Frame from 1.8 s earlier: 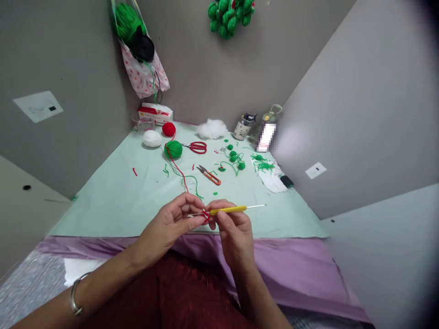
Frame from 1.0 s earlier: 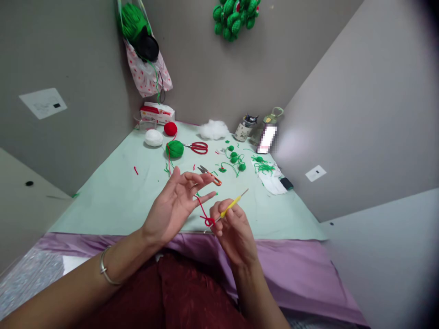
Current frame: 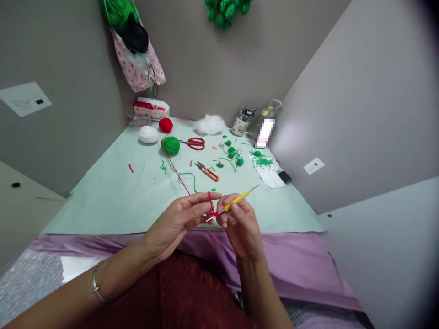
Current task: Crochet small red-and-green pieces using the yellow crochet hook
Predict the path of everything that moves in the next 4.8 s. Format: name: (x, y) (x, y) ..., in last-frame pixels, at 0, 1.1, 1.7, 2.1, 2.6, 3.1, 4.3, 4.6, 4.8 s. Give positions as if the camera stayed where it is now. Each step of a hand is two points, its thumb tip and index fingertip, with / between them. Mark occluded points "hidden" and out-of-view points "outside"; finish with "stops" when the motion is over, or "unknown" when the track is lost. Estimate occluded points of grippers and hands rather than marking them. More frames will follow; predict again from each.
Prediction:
yellow crochet hook: (235, 201) (228, 237) (241, 212) (227, 236) (249, 207) (253, 203) (259, 214) stops
left hand: (214, 202)/(221, 197) (215, 206)/(212, 184) (219, 212)/(218, 189) (216, 204)/(214, 185) (217, 206)/(215, 181) (214, 206)/(214, 185) (216, 206)/(213, 203) stops
right hand: (232, 203)/(226, 205) (214, 216)/(212, 206) (226, 206)/(218, 204) (213, 216)/(209, 207) (234, 203)/(230, 203) (240, 203)/(234, 203) (237, 207)/(230, 207) (235, 208)/(229, 207) (233, 208)/(226, 207)

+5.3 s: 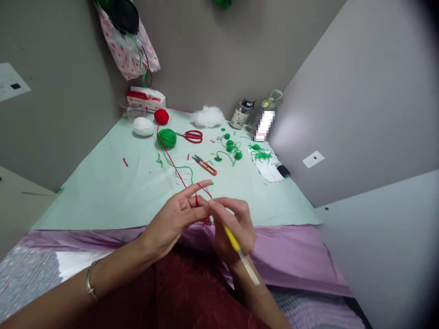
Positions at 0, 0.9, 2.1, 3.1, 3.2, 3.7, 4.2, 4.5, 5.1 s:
yellow crochet hook: (233, 239) (254, 209) (258, 206) (256, 216) (244, 244) (263, 209) (243, 225) (255, 220) (246, 214)
red yarn crochet piece: (208, 210) (209, 202) (210, 201) stops
left hand: (213, 205)/(211, 179) (211, 199)/(212, 181) (212, 198)/(212, 186) (212, 199)/(212, 180) (212, 199)/(211, 179) (213, 198)/(215, 184) stops
right hand: (218, 210)/(211, 203) (229, 206)/(220, 202) (237, 200)/(231, 201) (233, 210)/(225, 205) (221, 219)/(215, 208) (241, 206)/(232, 205) (218, 210)/(211, 203) (230, 209)/(223, 202) (222, 206)/(215, 200)

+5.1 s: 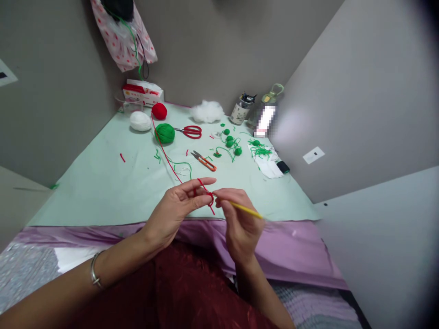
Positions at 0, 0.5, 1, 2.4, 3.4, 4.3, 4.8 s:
yellow crochet hook: (246, 209) (258, 197) (242, 200) (244, 199) (249, 210) (242, 227) (249, 206)
left hand: (216, 195)/(216, 181) (213, 201)/(218, 189) (218, 210)/(218, 179) (216, 198)/(215, 171) (214, 197)/(217, 181) (210, 194)/(214, 180) (212, 194)/(217, 183)
right hand: (221, 202)/(213, 196) (243, 194)/(237, 196) (222, 195)/(221, 191) (225, 194)/(221, 191) (225, 199)/(219, 193) (223, 208)/(212, 199) (227, 198)/(219, 197)

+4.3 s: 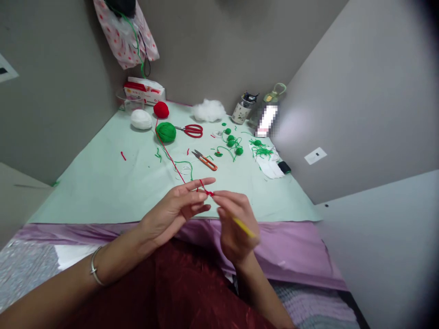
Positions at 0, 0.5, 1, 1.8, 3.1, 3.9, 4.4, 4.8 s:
yellow crochet hook: (243, 227) (250, 206) (225, 232) (257, 198) (256, 208) (236, 228) (224, 230) (240, 210)
right hand: (224, 207)/(213, 198) (228, 198)/(220, 197) (218, 205)/(211, 196) (237, 195)/(229, 192) (232, 201)/(222, 195) (220, 206)/(211, 198) (219, 203)/(212, 194) (222, 197)/(215, 191)

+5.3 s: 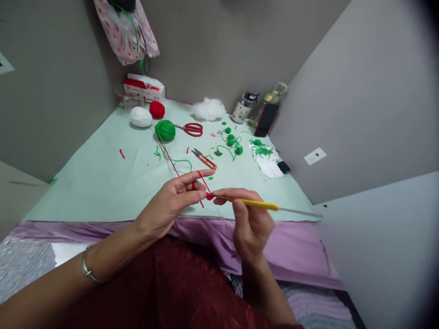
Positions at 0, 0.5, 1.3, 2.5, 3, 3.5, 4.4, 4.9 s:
yellow crochet hook: (257, 204) (254, 198) (257, 204) (247, 203) (252, 198) (244, 208) (246, 217) (266, 208)
red yarn crochet piece: (210, 196) (210, 192) (206, 190) (210, 193) (208, 195) (207, 191) (216, 202) (226, 222)
left hand: (212, 192)/(215, 172) (211, 191)/(213, 174) (208, 191)/(214, 180) (212, 192)/(212, 172) (209, 193)/(214, 177) (211, 189)/(216, 179) (223, 202)/(220, 177) (221, 214)/(217, 182)
right hand: (234, 198)/(223, 192) (233, 196)/(222, 193) (233, 196)/(223, 191) (228, 196)/(218, 192) (234, 193)/(226, 192) (224, 197)/(216, 190) (223, 206)/(217, 199) (248, 216)/(228, 215)

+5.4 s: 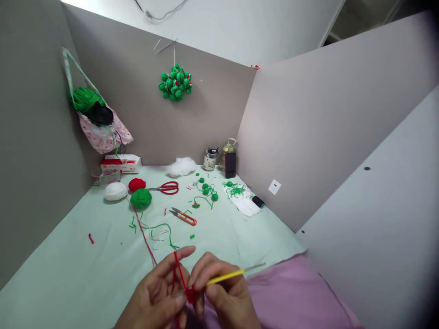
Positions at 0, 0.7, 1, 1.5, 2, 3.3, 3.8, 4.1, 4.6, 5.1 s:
yellow crochet hook: (225, 277) (217, 255) (218, 261) (212, 252) (220, 270) (209, 274) (191, 243) (192, 241) (193, 238) (201, 245)
red yarn crochet piece: (191, 295) (187, 268) (187, 266) (187, 268) (181, 271) (177, 266) (172, 249) (172, 247) (173, 245) (175, 252)
left hand: (191, 287)/(194, 250) (187, 263)/(191, 241) (188, 262)/(191, 243) (187, 264)/(188, 238) (181, 259)/(181, 236) (182, 256)/(184, 257) (170, 238)/(171, 250) unknown
right hand: (211, 290)/(196, 289) (198, 255)/(192, 255) (197, 257)/(189, 255) (197, 255)/(191, 255) (199, 269)/(185, 267) (186, 271)/(173, 267) (224, 158)/(228, 154) (222, 155)/(225, 153) (182, 249)/(172, 231) (189, 246)/(178, 244)

